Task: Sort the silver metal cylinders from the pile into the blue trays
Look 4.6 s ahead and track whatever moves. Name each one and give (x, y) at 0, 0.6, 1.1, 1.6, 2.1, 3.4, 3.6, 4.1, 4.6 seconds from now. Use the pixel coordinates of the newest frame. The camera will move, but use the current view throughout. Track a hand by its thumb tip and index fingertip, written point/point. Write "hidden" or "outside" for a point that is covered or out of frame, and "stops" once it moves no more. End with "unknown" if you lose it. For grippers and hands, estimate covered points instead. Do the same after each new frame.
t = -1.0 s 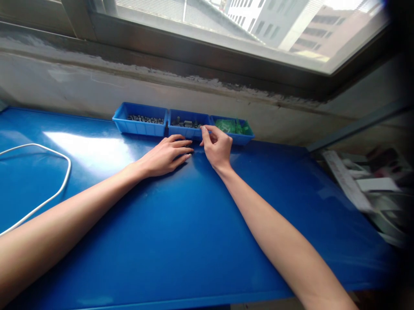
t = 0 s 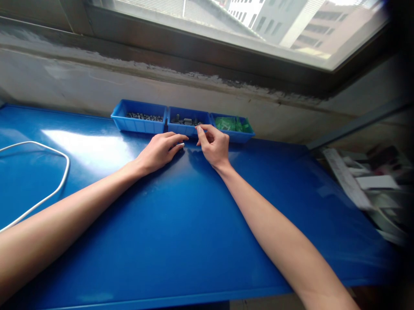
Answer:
silver metal cylinder: hidden (181, 137) (182, 138) (189, 130) (198, 119) hidden hidden hidden hidden
silver metal cylinder: hidden hidden hidden (181, 139) hidden (180, 136) (191, 128) (202, 122) (198, 125)
left hand: (184, 145)/(189, 139) (184, 136)/(178, 117) (185, 138)/(179, 118) (178, 133)/(179, 134) (183, 147)/(186, 146) (177, 125)/(177, 126) (178, 128)/(179, 128) (184, 135)/(180, 140) (181, 134)/(177, 140)
right hand: (197, 127)/(194, 130) (184, 146)/(182, 134) (182, 144)/(179, 137) (191, 132)/(190, 136) (201, 113)/(196, 125) (181, 135)/(181, 141) (194, 123)/(191, 134) (205, 115)/(201, 125) (197, 122)/(191, 136)

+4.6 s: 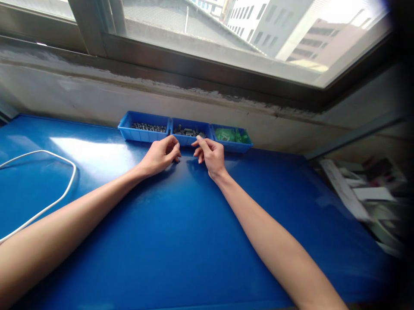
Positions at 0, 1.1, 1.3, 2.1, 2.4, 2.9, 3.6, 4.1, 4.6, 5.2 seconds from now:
left hand: (183, 146)/(179, 150) (172, 152)/(164, 154) (172, 152)/(165, 154) (174, 152)/(165, 154) (176, 149)/(167, 153) (177, 149)/(185, 135) (186, 147)/(187, 149) (186, 147)/(186, 150) (195, 155)/(197, 148) (198, 157)/(202, 155)
right hand: (198, 135)/(192, 147) (187, 152)/(198, 162) (186, 154)/(195, 164) (185, 155)/(194, 164) (190, 149)/(194, 158) (198, 145)/(198, 136) (199, 148)/(195, 148) (207, 132)/(206, 119) (208, 134)/(212, 124) (210, 140)/(209, 133)

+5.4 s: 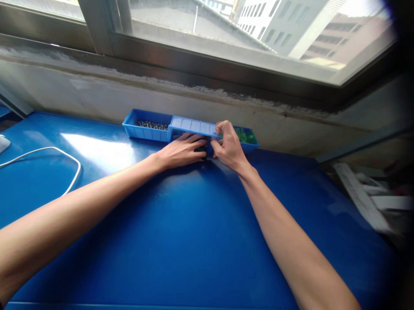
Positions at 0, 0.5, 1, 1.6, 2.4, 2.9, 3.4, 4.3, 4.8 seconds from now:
blue plastic tray: (148, 125) (148, 125) (148, 125) (148, 125) (148, 125) (148, 125) (148, 125) (139, 118) (137, 120)
left hand: (201, 158)/(203, 156) (199, 159)/(205, 154) (201, 163)/(204, 155) (187, 153)/(185, 151) (186, 153)/(181, 152) (181, 149)/(181, 153) (171, 145)/(170, 153) (148, 124)/(155, 143) (145, 123)/(157, 122)
right hand: (215, 139)/(213, 134) (214, 145)/(213, 140) (215, 148)/(215, 143) (215, 122)/(213, 117) (210, 156)/(212, 154) (207, 182)/(207, 167) (197, 160)/(196, 160) (154, 129)/(152, 129) (162, 141)/(161, 133)

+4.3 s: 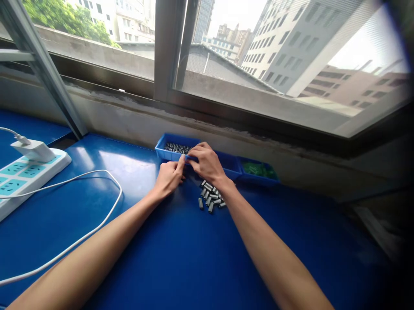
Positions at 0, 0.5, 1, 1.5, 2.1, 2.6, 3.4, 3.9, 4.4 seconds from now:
blue plastic tray: (177, 149) (184, 155) (184, 160) (204, 168) (209, 166) (229, 167) (179, 152) (185, 145) (185, 154)
left hand: (187, 155)/(187, 171) (195, 160)/(197, 156) (197, 174)/(193, 163) (209, 194)/(204, 169) (219, 188)/(206, 156) (229, 187)/(220, 153) unknown
right hand: (188, 159)/(186, 159) (207, 176)/(207, 169) (203, 195)/(198, 186) (213, 197)/(209, 176) (226, 191)/(216, 180) (231, 189)/(220, 183) (193, 168)/(193, 165) (201, 148)/(200, 146) (198, 162)/(196, 160)

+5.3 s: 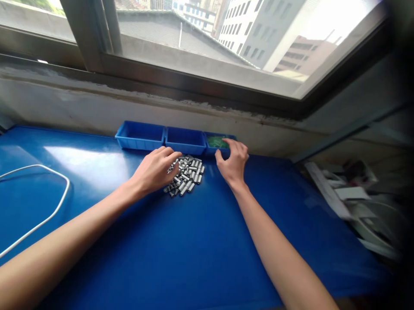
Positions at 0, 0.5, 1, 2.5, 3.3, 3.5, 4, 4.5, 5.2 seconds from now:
blue plastic tray: (221, 145) (227, 154) (230, 163) (219, 151) (244, 149) (228, 146) (222, 146) stops
left hand: (177, 163)/(183, 156) (210, 164)/(213, 153) (215, 169)/(215, 168) (180, 177)/(189, 153) (213, 181)/(212, 170) (215, 170)/(212, 157) (210, 166)/(206, 155) (175, 173)/(178, 158) (191, 160)/(188, 165)
right hand: (218, 150)/(219, 142) (226, 167)/(238, 140) (234, 177)/(241, 143) (213, 163)/(204, 122) (254, 151)/(260, 122) (240, 153)/(247, 131) (230, 158)/(240, 134) (199, 158)/(196, 155) (208, 159)/(216, 175)

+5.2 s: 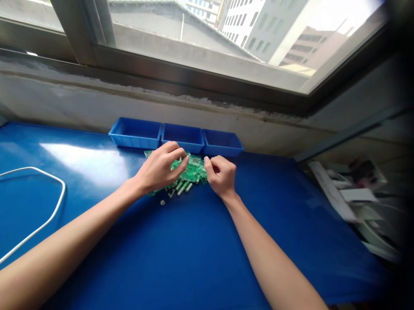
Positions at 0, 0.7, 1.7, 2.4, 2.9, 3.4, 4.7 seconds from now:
small green plastic bag: hidden hidden hidden (192, 160) (197, 153) (216, 142) (214, 142)
small green plastic bag: hidden hidden hidden hidden hidden (194, 170) (197, 161)
left hand: (188, 159)/(185, 164) (188, 166)/(179, 173) (186, 176)/(184, 174) (189, 166)/(189, 169) (197, 152)/(192, 151) (199, 166)/(196, 157) (200, 152)/(194, 156)
right hand: (205, 158)/(214, 174) (204, 158)/(212, 173) (204, 158)/(213, 174) (204, 160)/(207, 172) (205, 158)/(206, 150) (220, 144)/(223, 147) (205, 161)/(203, 161)

